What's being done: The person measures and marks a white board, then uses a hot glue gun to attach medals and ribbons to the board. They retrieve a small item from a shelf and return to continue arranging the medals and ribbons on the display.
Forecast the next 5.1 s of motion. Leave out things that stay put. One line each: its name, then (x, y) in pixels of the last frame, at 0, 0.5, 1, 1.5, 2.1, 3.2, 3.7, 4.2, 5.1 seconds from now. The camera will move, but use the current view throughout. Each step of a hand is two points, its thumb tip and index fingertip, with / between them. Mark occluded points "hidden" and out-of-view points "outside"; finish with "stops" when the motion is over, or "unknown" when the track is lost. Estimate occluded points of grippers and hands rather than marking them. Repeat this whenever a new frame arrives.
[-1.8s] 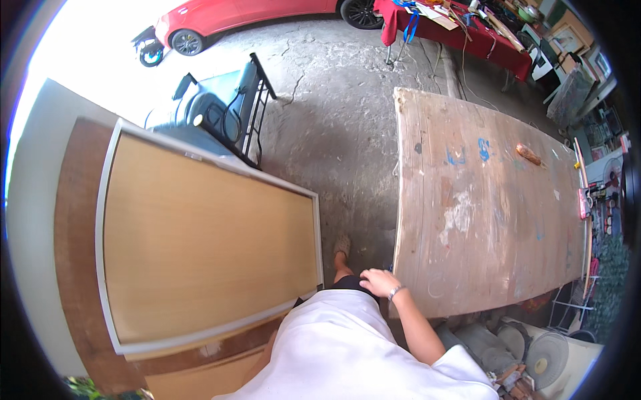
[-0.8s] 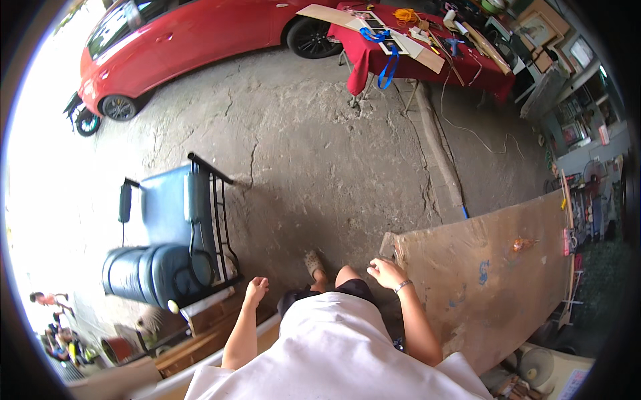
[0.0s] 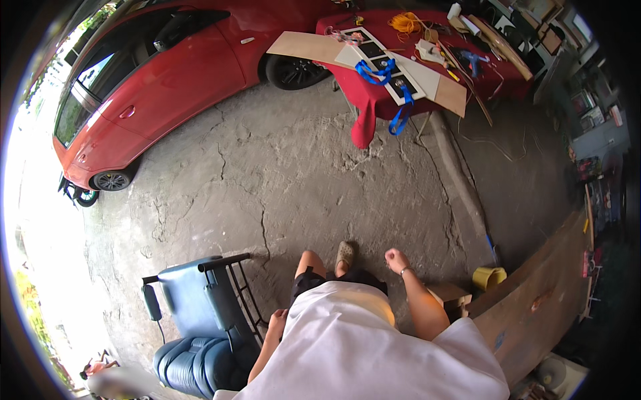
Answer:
left hand: (287, 308)/(288, 310) (280, 231)/(285, 233) (267, 145)/(270, 146) (291, 139)/(290, 145) (338, 64)/(341, 63) (349, 50)/(350, 44) (352, 45)/(354, 37) (351, 46)/(355, 39) (355, 43)/(359, 40)
right hand: (386, 256)/(387, 258) (375, 225)/(377, 227) (362, 177)/(364, 180) (392, 101)/(392, 104) (372, 70)/(373, 70) (369, 65)/(370, 63) (362, 63)/(364, 63) (343, 67)/(347, 67) (345, 68)/(347, 67)

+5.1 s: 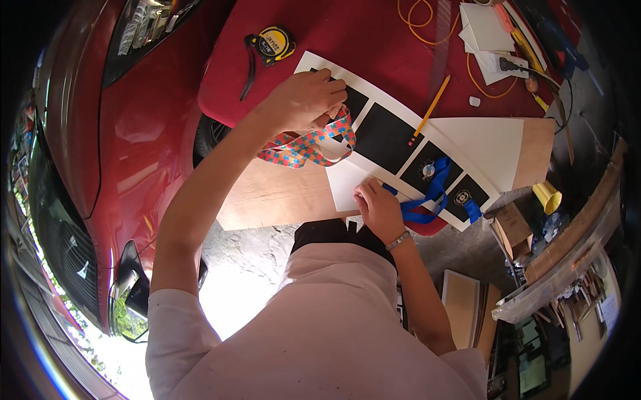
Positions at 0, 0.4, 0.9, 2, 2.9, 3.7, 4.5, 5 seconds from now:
copper flower medal with multicolored ribbon: (330, 122) (333, 122) (326, 107) stops
left hand: (324, 111)/(330, 104) (324, 110)/(329, 102) (321, 118)/(325, 82) (307, 117)/(308, 94) (310, 118)/(322, 91) stops
right hand: (357, 197)/(359, 193) (357, 197)/(359, 193) (357, 186)/(362, 180) (331, 119)/(341, 105) stops

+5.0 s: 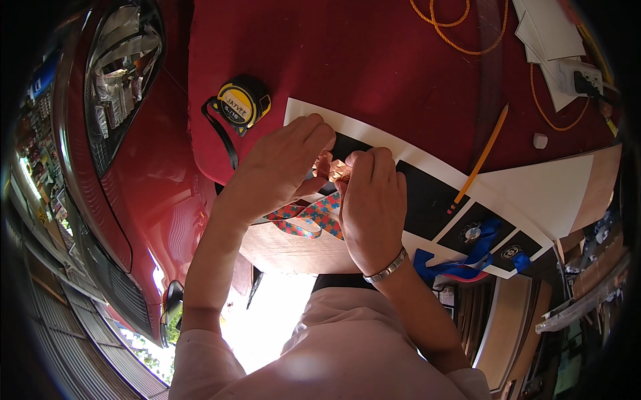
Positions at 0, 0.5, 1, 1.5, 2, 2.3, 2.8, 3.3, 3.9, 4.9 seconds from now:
copper flower medal with multicolored ribbon: (332, 169) (326, 181) (309, 224) (322, 223) (329, 238) stops
left hand: (319, 176)/(324, 150) (315, 184)/(315, 166) (305, 227)/(303, 217) (313, 222)/(310, 211) (324, 219)/(322, 208) (338, 194)/(327, 184) (348, 171)/(334, 166) (341, 163)/(336, 169) (337, 160)/(328, 154) (331, 164)/(322, 154)
right hand: (350, 178)/(355, 161) (341, 192)/(345, 180) (345, 230)/(346, 212) (362, 181)/(349, 160) (364, 165)/(357, 159) (363, 161)/(355, 157) (360, 148)/(353, 150) (362, 151)/(357, 149) (357, 146)/(353, 147) (348, 146)/(342, 146)

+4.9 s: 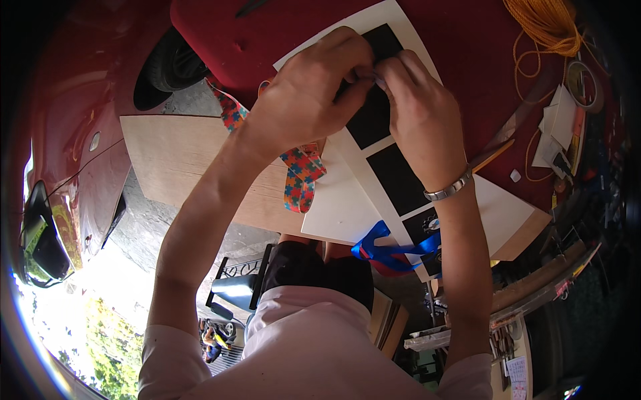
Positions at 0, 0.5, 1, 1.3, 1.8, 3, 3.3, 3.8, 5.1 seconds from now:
scrap of dried glue: (373, 76) (374, 63) (361, 64) (359, 66) (368, 71) (380, 60) (390, 51) (435, 77) (372, 261)
left hand: (364, 84)/(369, 67) (361, 75)/(362, 59) (354, 75)/(360, 59) (354, 85)/(354, 59) (350, 78)/(357, 66) (344, 70)/(350, 49) (346, 84)/(352, 62) (364, 71)/(363, 58) (356, 265)/(361, 261)
right hand: (386, 80)/(388, 76) (390, 72)/(391, 59) (383, 71)/(375, 62) (378, 69)/(372, 62) (382, 70)/(380, 61) (389, 67)/(386, 55) (391, 61)/(395, 53) (425, 81)/(428, 76) (369, 273)/(383, 255)

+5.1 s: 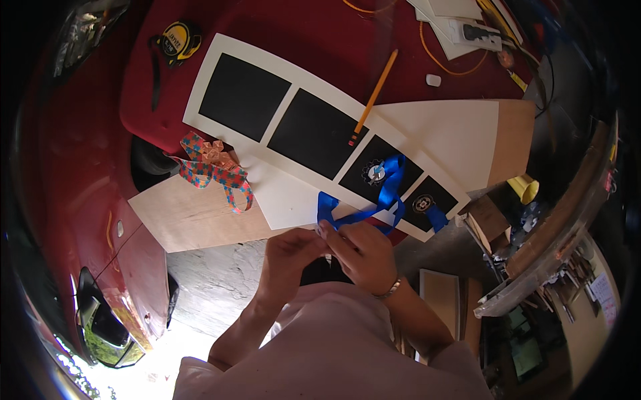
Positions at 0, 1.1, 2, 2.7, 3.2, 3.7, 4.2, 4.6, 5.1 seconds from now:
silver gear-shaped medal with blue ribbon: (376, 172) (359, 168) (418, 179) (376, 172) stops
left hand: (318, 241)/(323, 237) (357, 236)/(353, 220) (410, 116)/(408, 91) (372, 192)/(374, 168) (370, 187)/(373, 158) (369, 185)/(381, 164) (371, 189)/(380, 160) (370, 189)/(378, 159) (367, 189)/(372, 160)
right hand: (330, 244)/(322, 221) (509, 55)/(527, 35) (418, 224)/(422, 224) (399, 195)/(403, 186) (386, 186)/(396, 182) stops

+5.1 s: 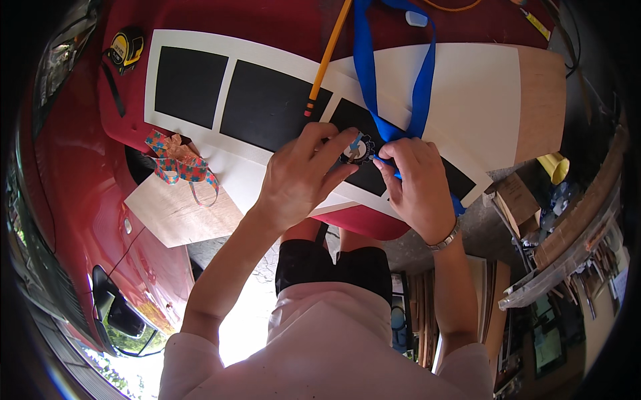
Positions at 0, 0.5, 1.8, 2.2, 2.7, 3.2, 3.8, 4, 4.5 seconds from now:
silver gear-shaped medal with blue ribbon: (358, 149) (354, 149) (344, 138) stops
left hand: (352, 171)/(352, 135) (351, 168)/(349, 133) (411, 195)/(428, 176) (409, 196)/(428, 180) (410, 186)/(438, 166) (409, 187)/(436, 167) (407, 185)/(432, 165) (403, 192)/(425, 169) (329, 205)/(326, 175)
right hand: (378, 163)/(388, 156) (379, 163)/(388, 156) (429, 206)/(439, 204) (428, 207)/(439, 204) (430, 193)/(440, 191) (432, 193)/(440, 190) (432, 192)/(441, 190) (450, 199)/(461, 200) (449, 207)/(460, 200)

